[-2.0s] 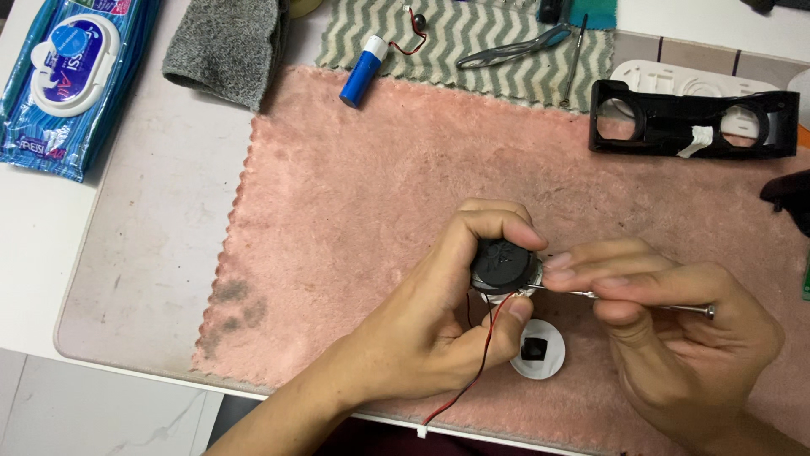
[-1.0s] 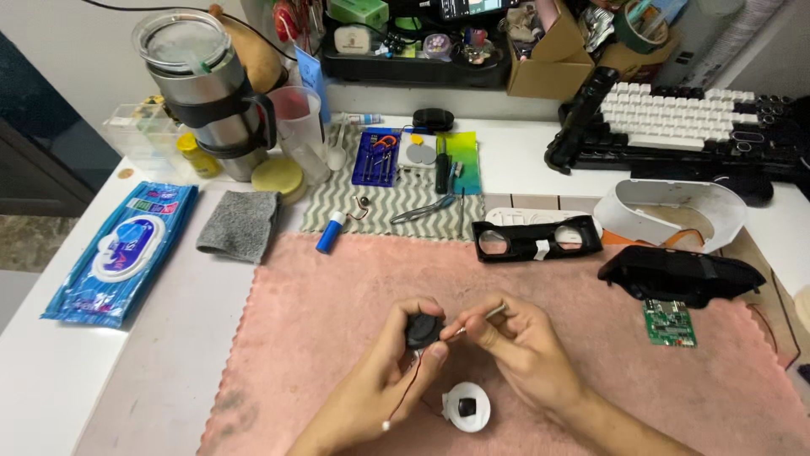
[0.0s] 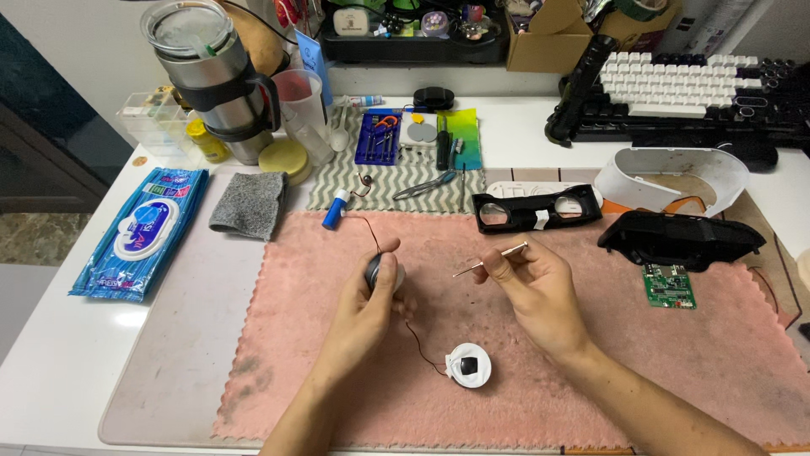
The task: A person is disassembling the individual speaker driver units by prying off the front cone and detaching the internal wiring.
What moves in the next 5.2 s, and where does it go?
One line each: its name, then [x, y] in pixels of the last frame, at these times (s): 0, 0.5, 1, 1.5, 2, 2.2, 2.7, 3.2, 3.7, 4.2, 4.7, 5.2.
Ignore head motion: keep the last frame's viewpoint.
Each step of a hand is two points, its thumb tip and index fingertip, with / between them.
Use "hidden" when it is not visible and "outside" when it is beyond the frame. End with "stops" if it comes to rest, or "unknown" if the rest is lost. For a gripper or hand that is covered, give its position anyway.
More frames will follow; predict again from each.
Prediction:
black speaker driver with white cone and red wire: [383, 272] [405, 265] [432, 296] [440, 306] stops
thin silver precision screwdriver: [490, 261] [477, 278] [478, 290] [485, 293] [487, 298] [486, 301] [493, 302] [499, 307] [496, 316] [496, 318] [496, 289] [493, 310]
left hand: [393, 264]/[402, 245] [418, 287]/[408, 251] [444, 320]/[427, 284] [449, 339]/[440, 297] [452, 339]/[443, 297] [453, 338]/[443, 297] [454, 336]/[444, 296] [454, 335]/[444, 293] [457, 339]/[451, 297] stops
right hand: [487, 261]/[483, 266] [460, 291]/[452, 273] [458, 298]/[449, 284] [465, 296]/[456, 288] [467, 306]/[463, 294] [468, 309]/[464, 296] [469, 313]/[463, 304] [474, 314]/[468, 305] [462, 319]/[460, 313] [467, 321]/[466, 310] [471, 297]/[473, 291] [463, 317]/[469, 308]

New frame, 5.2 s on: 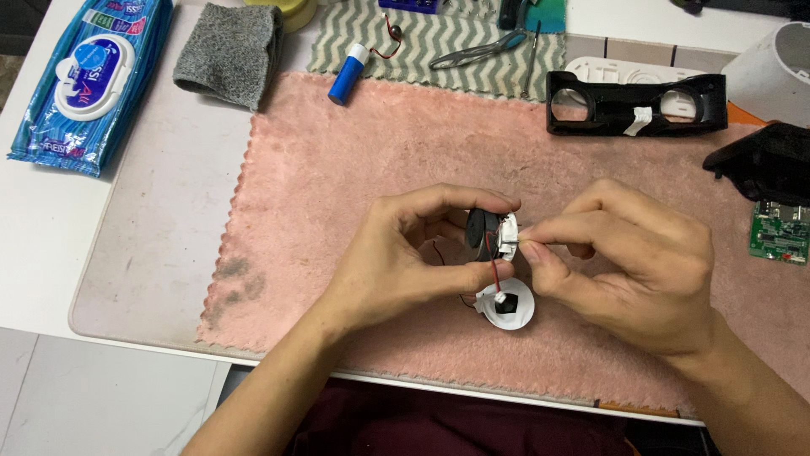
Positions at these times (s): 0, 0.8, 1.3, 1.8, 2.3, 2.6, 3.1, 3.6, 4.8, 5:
thin silver precision screwdriver: [570, 247] [583, 241] [566, 250] [518, 242] [567, 245] [566, 246] [518, 241] [536, 234] [519, 256] [519, 254]
right hand: [521, 250]/[531, 239] [538, 235]/[549, 237] [523, 246]/[532, 244] [520, 246]/[534, 249] [526, 242]/[537, 239] [526, 242]/[534, 240] [519, 251]/[532, 245] [534, 249]/[554, 236] [522, 264]/[539, 261] [523, 263]/[540, 261]

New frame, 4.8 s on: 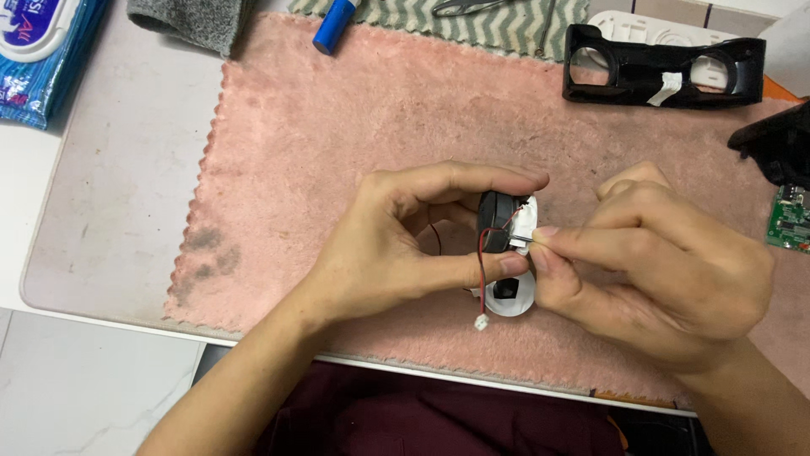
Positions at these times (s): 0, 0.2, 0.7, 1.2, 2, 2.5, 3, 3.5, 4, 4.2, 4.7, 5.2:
thin silver precision screwdriver: [525, 239] [524, 237] [555, 226] [534, 234] [531, 237] [530, 237] [539, 238] [533, 243] [530, 243] [547, 237] [534, 232] [526, 223]
left hand: [519, 273]/[533, 194] [521, 272]/[532, 194] [520, 274]/[534, 194] [522, 276]/[537, 197] [522, 280]/[538, 199] [522, 279]/[537, 200] [522, 280]/[538, 197] [524, 283]/[543, 204] [522, 283]/[542, 201] [524, 288]/[543, 201] [521, 284]/[539, 200] [511, 254]/[519, 194]
right hand: [527, 249]/[548, 246] [529, 247]/[549, 246] [557, 234]/[583, 226] [539, 236]/[560, 236] [536, 246]/[558, 241] [538, 245]/[557, 244] [545, 243]/[568, 240] [537, 253]/[558, 251] [540, 247]/[559, 243] [554, 244]/[576, 237] [544, 242]/[564, 236] [542, 234]/[556, 231]

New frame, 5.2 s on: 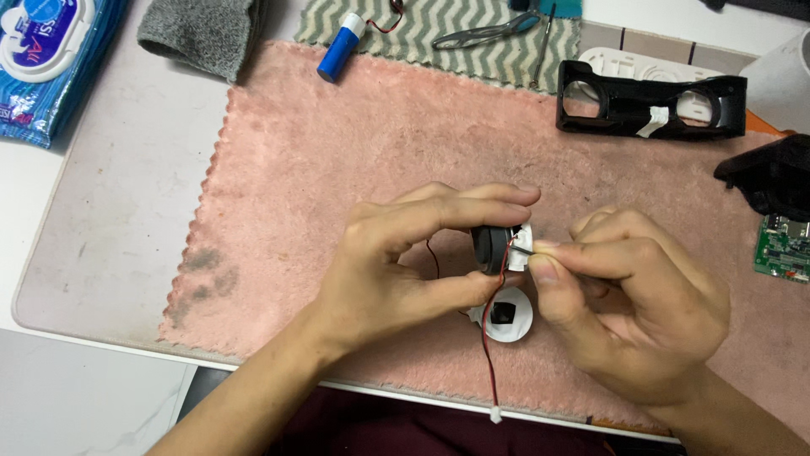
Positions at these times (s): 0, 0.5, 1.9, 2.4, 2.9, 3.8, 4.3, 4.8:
black speaker driver with white cone and red wire: [502, 248] [501, 244] [493, 253] [488, 225] [453, 254] [521, 230] [511, 241] [512, 236]
thin silver precision screwdriver: [524, 251] [527, 254] [522, 252] [609, 247] [554, 212] hidden hidden [508, 195]
left hand: [511, 282]/[519, 224] [513, 285]/[516, 220] [504, 261]/[517, 227] [502, 262]/[489, 157] [510, 261]/[507, 230] [467, 220]/[486, 167] [490, 251]/[507, 205] [492, 234]/[478, 227]
right hand: [540, 262]/[554, 259] [543, 268]/[562, 261] [523, 259]/[540, 268] [561, 230]/[566, 236] [523, 219]/[519, 204] [495, 282]/[515, 196] [493, 277]/[516, 202] [501, 252]/[511, 209]

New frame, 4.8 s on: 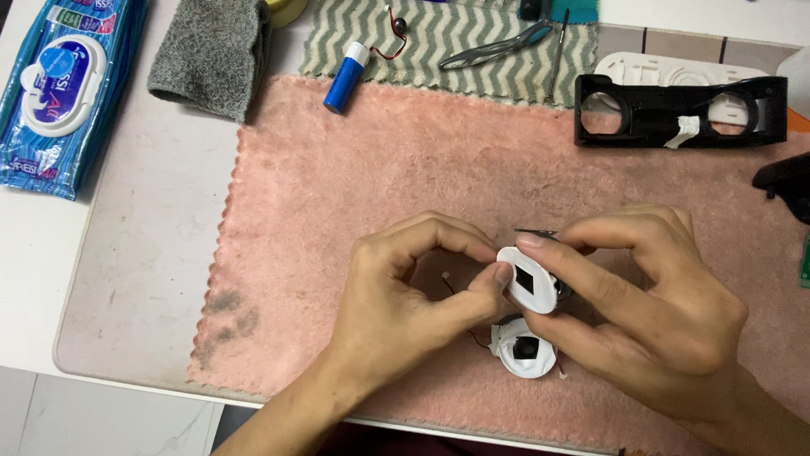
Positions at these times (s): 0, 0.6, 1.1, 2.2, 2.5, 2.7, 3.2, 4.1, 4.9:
black speaker driver with white cone and red wire: [530, 279] [536, 277] [521, 282] [520, 279] [516, 279] [518, 279] [514, 276] [523, 276] [522, 296]
left hand: [508, 278]/[494, 271] [501, 273]/[505, 275] [504, 288]/[493, 283] [498, 295]/[488, 284] [498, 284]/[486, 283] [501, 281]/[485, 281] [500, 278]/[488, 271] [498, 269]/[491, 274] [502, 285]/[487, 291]
right hand: [520, 290]/[528, 250] [511, 299]/[536, 240] [505, 296]/[521, 247] [504, 280]/[520, 250] [499, 288]/[516, 252] [501, 287]/[519, 248] [508, 298]/[510, 242] [515, 310]/[522, 249] [520, 336]/[504, 261]

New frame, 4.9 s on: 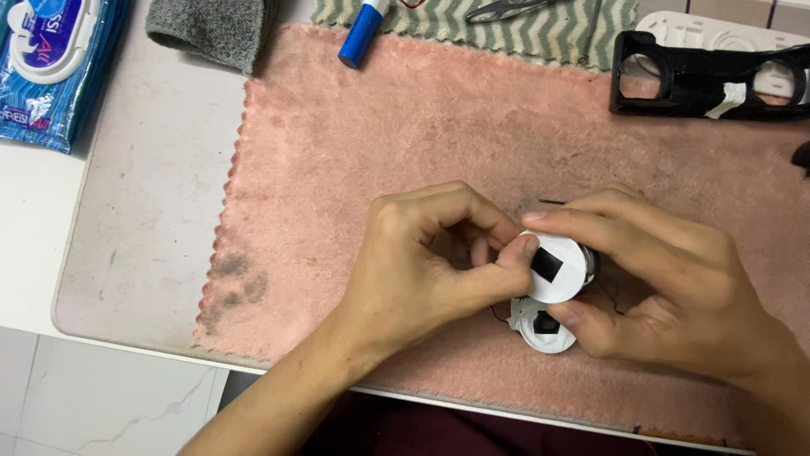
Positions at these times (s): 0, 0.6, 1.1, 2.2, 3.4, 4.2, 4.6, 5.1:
black speaker driver with white cone and red wire: [554, 266] [552, 268] [556, 260] [550, 217] [552, 246] [551, 239] [547, 249] [557, 232]
left hand: [535, 254]/[517, 260] [527, 278]/[513, 267] [522, 263]/[503, 271] [514, 231]/[502, 218] [524, 274]/[506, 284] [530, 267]/[503, 264] [529, 269]/[492, 279] [519, 244]/[518, 263]
right hand: [549, 309]/[535, 229] [556, 325]/[543, 230] [561, 310]/[562, 227] [621, 302]/[568, 172] [592, 265]/[539, 231] [586, 267]/[536, 208] [577, 283]/[536, 210] [598, 250]/[549, 187]

